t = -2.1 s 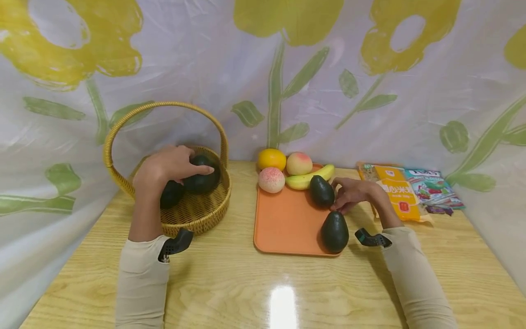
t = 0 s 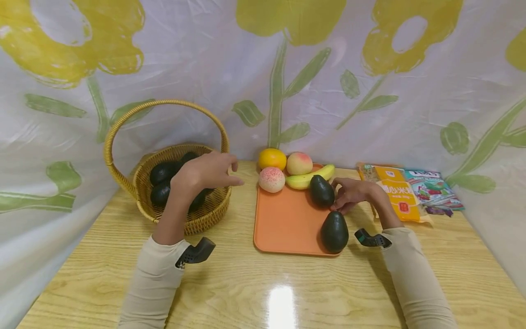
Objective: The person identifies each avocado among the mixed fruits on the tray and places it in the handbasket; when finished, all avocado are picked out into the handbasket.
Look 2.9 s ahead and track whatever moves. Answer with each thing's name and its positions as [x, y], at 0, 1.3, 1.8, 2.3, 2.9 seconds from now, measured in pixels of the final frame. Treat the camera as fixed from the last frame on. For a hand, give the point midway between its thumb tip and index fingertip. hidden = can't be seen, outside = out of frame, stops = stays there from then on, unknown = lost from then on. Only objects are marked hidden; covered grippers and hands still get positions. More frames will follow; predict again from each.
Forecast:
dark green avocado: [334, 232] [333, 233] [334, 233] [329, 204] [281, 161]
left hand: [234, 179] [337, 221] [338, 227] [330, 204] [283, 160]

